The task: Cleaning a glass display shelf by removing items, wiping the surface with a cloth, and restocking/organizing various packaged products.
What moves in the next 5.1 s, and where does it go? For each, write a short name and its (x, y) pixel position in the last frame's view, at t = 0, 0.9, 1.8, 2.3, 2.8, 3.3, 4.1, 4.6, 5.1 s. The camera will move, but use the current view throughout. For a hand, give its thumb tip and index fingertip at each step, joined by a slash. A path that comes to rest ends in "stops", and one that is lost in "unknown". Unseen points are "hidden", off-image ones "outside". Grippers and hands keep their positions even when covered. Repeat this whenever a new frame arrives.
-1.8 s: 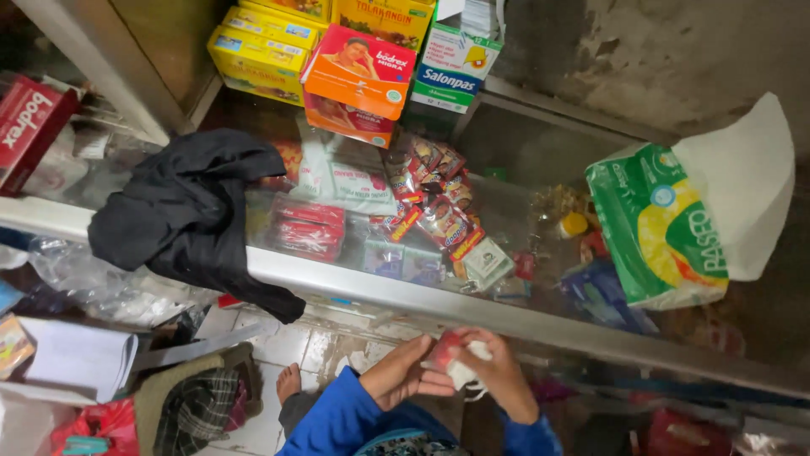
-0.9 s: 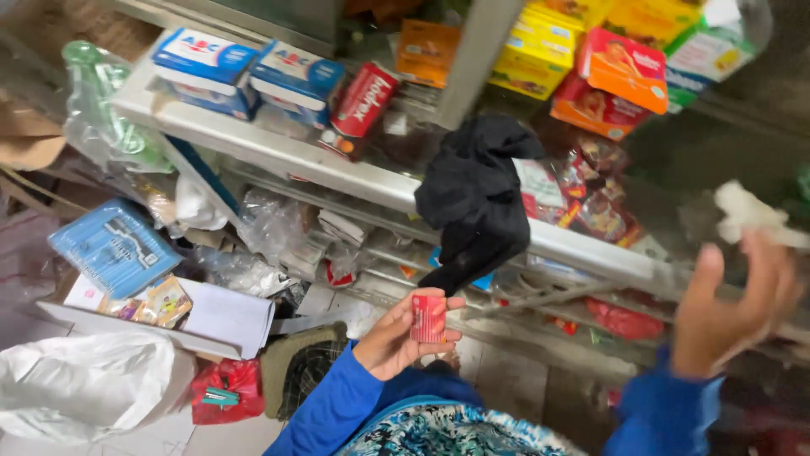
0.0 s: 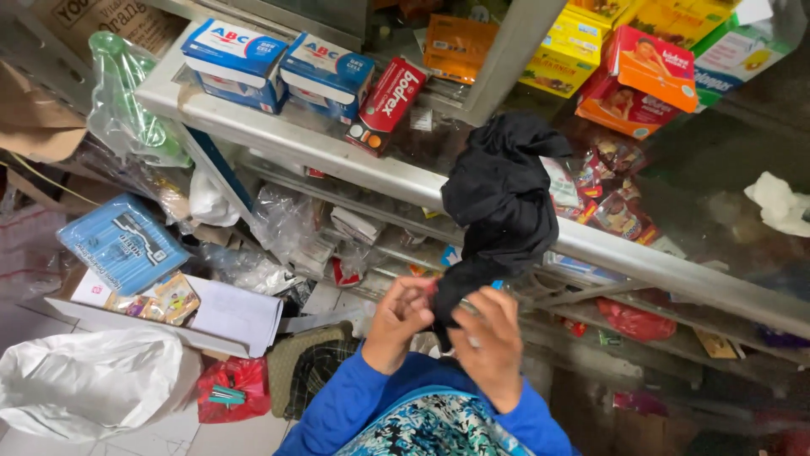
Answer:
small red and white medicine sachet: (428, 290) hidden (425, 287) (448, 297) (451, 269) (427, 274) (418, 265) (408, 267) (414, 293)
crumpled white tissue: (780, 204) (780, 204) (780, 204) (780, 204) (780, 204) (780, 204) (780, 204) (715, 230) (464, 306)
black cloth: (501, 209) (498, 210) (500, 203) (499, 200) (497, 202) (495, 194) (501, 192) stops
left hand: (431, 313)/(431, 288) (436, 316)/(428, 296) (412, 282)/(420, 292) (430, 288)/(438, 296) (425, 277)/(436, 256) (424, 279)/(440, 250) (407, 268)/(413, 246) (395, 273)/(396, 254) (395, 300)/(403, 277)
right hand: (457, 318)/(458, 317) (446, 305)/(444, 305) (485, 276)/(472, 273) (475, 258)/(473, 247) (458, 289)/(469, 292) (434, 306)/(434, 274) (780, 194)/outside (712, 236)/(721, 219) (468, 305)/(469, 291)

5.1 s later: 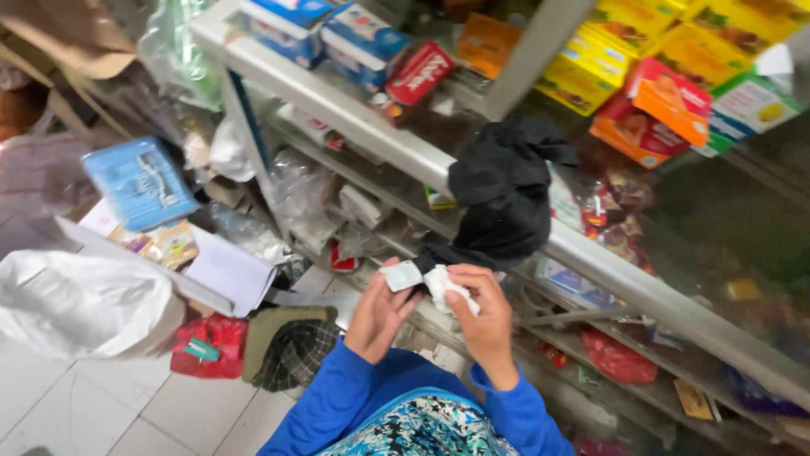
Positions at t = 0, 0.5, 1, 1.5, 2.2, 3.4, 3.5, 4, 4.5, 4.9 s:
small red and white medicine sachet: (402, 275) (402, 294) (454, 285) (457, 273) (450, 269) (475, 234) (471, 236) (447, 250) (452, 246) (450, 261)
crumpled white tissue: (447, 289) (447, 297) (501, 289) (488, 251) (475, 283) (459, 259) (454, 289) (444, 258) (443, 241) (472, 237)
left hand: (383, 276)/(396, 258) (391, 301)/(406, 277) (440, 291)/(459, 263) (443, 284)/(464, 259) (445, 268)/(461, 260) (457, 225)/(467, 239) (462, 231)/(465, 234) (418, 239)/(468, 229) (418, 238)/(458, 216) (426, 239)/(470, 216)
right hand: (451, 290)/(455, 278) (445, 301)/(450, 293) (498, 289)/(499, 288) (492, 265)/(497, 259) (480, 281)/(474, 253) (463, 272)/(456, 259) (474, 291)/(467, 277) (436, 278)/(436, 266) (446, 286)/(448, 270) (484, 276)/(482, 255)

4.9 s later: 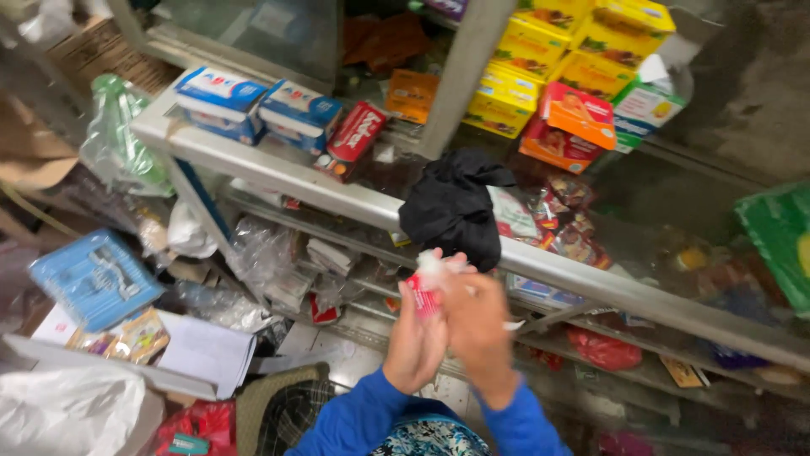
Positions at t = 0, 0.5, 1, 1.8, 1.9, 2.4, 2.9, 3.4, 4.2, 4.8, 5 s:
small red and white medicine sachet: (423, 295) (503, 285) (639, 235) hidden hidden hidden hidden hidden hidden hidden hidden
crumpled white tissue: (437, 270) (505, 319) (644, 279) (602, 129) (581, 200) (570, 412) hidden hidden hidden hidden hidden
left hand: (395, 279)/(432, 249) (499, 292)/(511, 269) (643, 239)/(626, 212) (583, 85)/(583, 70) (581, 121)/(585, 94) (553, 354)/(546, 367) outside outside outside outside outside
right hand: (456, 303)/(450, 284) (513, 321)/(510, 307) (635, 268)/(644, 253) (602, 140)/(600, 121) (594, 207)/(582, 189) (564, 402)/(569, 389) outside outside outside outside outside

